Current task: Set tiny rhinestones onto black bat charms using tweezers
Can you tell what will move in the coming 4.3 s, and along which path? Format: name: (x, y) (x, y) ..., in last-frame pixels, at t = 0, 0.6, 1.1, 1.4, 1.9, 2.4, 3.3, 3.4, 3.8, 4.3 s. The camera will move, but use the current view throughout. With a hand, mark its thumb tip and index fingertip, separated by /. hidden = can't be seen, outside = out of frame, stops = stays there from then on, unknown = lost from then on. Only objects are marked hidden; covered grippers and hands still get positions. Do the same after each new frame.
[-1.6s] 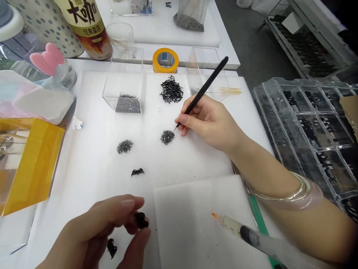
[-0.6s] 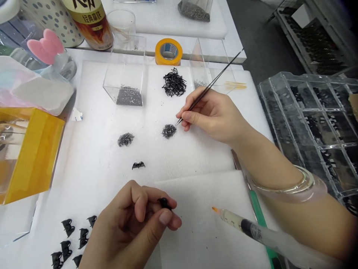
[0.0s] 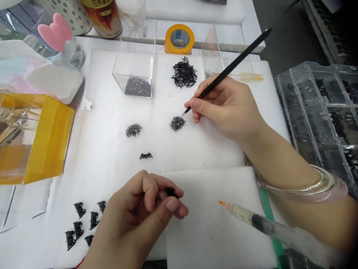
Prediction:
black tweezers: (225, 73) (223, 74) (220, 76) (221, 75) (221, 75) (240, 93) (198, 180) (198, 180) (198, 182) hidden
black bat charm: (172, 193) (171, 193) (171, 193) (172, 193) (172, 193) (162, 184) (150, 180) (150, 181) stops
left hand: (177, 194)/(150, 217) (174, 194)/(153, 218) (178, 194)/(152, 218) (175, 195)/(150, 220) (177, 193)/(153, 214) (168, 185)/(145, 200) (154, 181)/(139, 163) (153, 181)/(139, 161) (156, 181)/(143, 162) (159, 182)/(136, 164)
right hand: (186, 104)/(197, 96) (190, 105)/(200, 97) (186, 107)/(198, 100) (187, 108)/(198, 100) (187, 107)/(198, 101) (196, 118)/(210, 110) (182, 203)/(170, 193) (182, 200)/(169, 190) (182, 202)/(161, 191) unknown

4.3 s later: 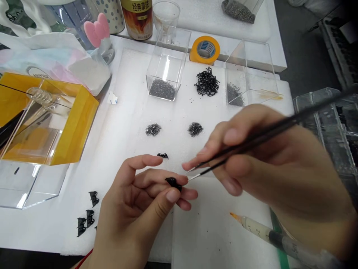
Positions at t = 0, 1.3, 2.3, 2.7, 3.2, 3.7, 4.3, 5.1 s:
black tweezers: hidden (249, 129) (239, 132) stops
left hand: (182, 183)/(162, 162) (183, 184)/(164, 169) (182, 186)/(167, 170) (182, 186)/(167, 171) (182, 187)/(171, 175) stops
right hand: (224, 166)/(238, 144) (192, 164)/(209, 160) (188, 163)/(209, 156) (191, 159)/(202, 158) (187, 162)/(207, 159) (192, 156)/(212, 155) (191, 158)/(201, 157) (191, 158)/(199, 156)

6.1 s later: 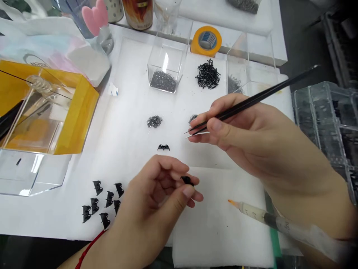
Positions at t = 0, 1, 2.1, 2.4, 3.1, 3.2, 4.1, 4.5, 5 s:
black tweezers: (252, 100) (200, 91) (201, 91) (198, 89) (197, 88) (196, 87) (220, 75) (227, 71) (230, 76)
black bat charm: (187, 181) (199, 192) (199, 192) (198, 192) (197, 191) (195, 189) (167, 167) (164, 166) (162, 165)
left hand: (193, 180)/(188, 171) (198, 200)/(197, 186) (195, 197)/(197, 183) (197, 197)/(198, 183) (198, 197)/(198, 183) (195, 191)/(193, 179) (170, 164)/(156, 154) (165, 166)/(150, 156) (165, 165)/(150, 157)
right hand: (204, 119)/(212, 115) (160, 118)/(163, 117) (162, 122)/(163, 122) (161, 120)/(164, 118) (163, 119)/(166, 119) (163, 119)/(167, 118) (176, 128)/(184, 128) (170, 135)/(178, 136) (172, 134)/(182, 132)

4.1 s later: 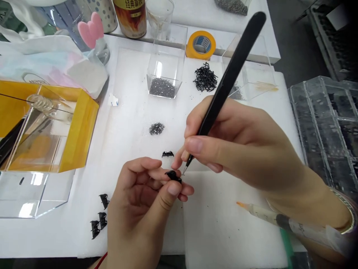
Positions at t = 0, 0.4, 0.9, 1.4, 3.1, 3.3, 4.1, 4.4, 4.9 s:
black tweezers: (224, 90) (232, 86) (235, 91) (225, 93) (220, 98) (211, 91) (260, 93) (257, 95) (265, 97)
black bat charm: (173, 176) (170, 176) (167, 175) (167, 175) (182, 162) (174, 151) (171, 158) stops
black bat charm: (104, 200) (104, 200) (104, 200) (104, 200) (104, 200) (114, 202) (152, 207) (222, 198) (208, 191)
left hand: (178, 174)/(163, 166) (173, 176)/(157, 168) (173, 176)/(157, 169) (173, 176)/(158, 170) (186, 189)/(164, 164) (116, 213)/(110, 195) (153, 209)/(142, 196) (219, 201)/(226, 193) (203, 194)/(212, 186)
right hand: (182, 140)/(192, 141) (178, 150)/(186, 150) (179, 148)/(190, 147) (178, 147)/(185, 149) (186, 130)/(191, 132) (180, 131)/(183, 133) (215, 117)/(223, 115) (218, 117)/(225, 115) (216, 121)/(222, 120)

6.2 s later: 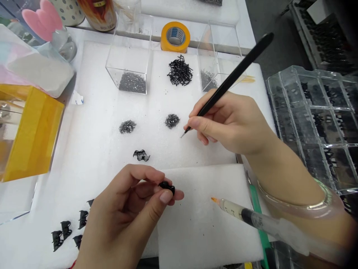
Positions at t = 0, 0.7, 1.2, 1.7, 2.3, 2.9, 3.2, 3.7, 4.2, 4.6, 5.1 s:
black tweezers: (228, 84) (200, 103) (209, 107) (211, 113) (213, 111) (204, 115) (203, 115) (199, 120) (195, 122) (206, 90) (165, 72)
left hand: (171, 183)/(163, 180) (172, 181)/(164, 181) (170, 179)/(159, 177) (167, 179)/(158, 176) (166, 179)/(157, 176) (166, 180)/(158, 178) (165, 179)/(158, 176) (166, 181)/(158, 179) (168, 180)/(159, 178) (168, 183)/(160, 182) (166, 198)/(167, 188)
right hand: (187, 123)/(193, 121) (180, 134)/(182, 133) (174, 142)/(182, 141) (165, 156)/(173, 156) (164, 157)/(171, 157) (166, 151)/(173, 155) (164, 154)/(171, 158) (167, 152)/(176, 152) (166, 152)/(173, 156) (165, 123)/(167, 120) (137, 106)/(139, 104)

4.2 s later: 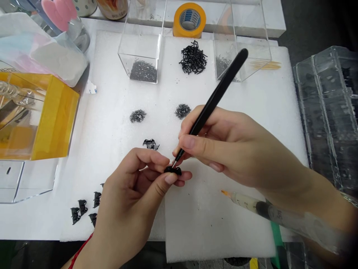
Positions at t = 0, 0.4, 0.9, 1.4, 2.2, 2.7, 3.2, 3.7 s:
black tweezers: (211, 105) (227, 67) (178, 55) (174, 57) (171, 52) (200, 74) (204, 74) (215, 78)
black bat charm: (173, 171) (173, 173) (177, 178) (180, 181) (165, 165) (164, 162) stops
left hand: (178, 168)/(169, 165) (178, 171)/(170, 169) (176, 185)/(177, 175) (178, 191)/(178, 182) (168, 162)/(165, 161) (167, 162)/(162, 159) (170, 164)/(167, 157) (167, 164)/(164, 157)
right hand: (177, 138)/(185, 142) (177, 107)/(179, 105) (147, 94)/(149, 92) (146, 95)/(148, 94) (147, 90)/(154, 92) (171, 129)/(177, 127) (169, 137)/(168, 136) (172, 135)/(174, 133)

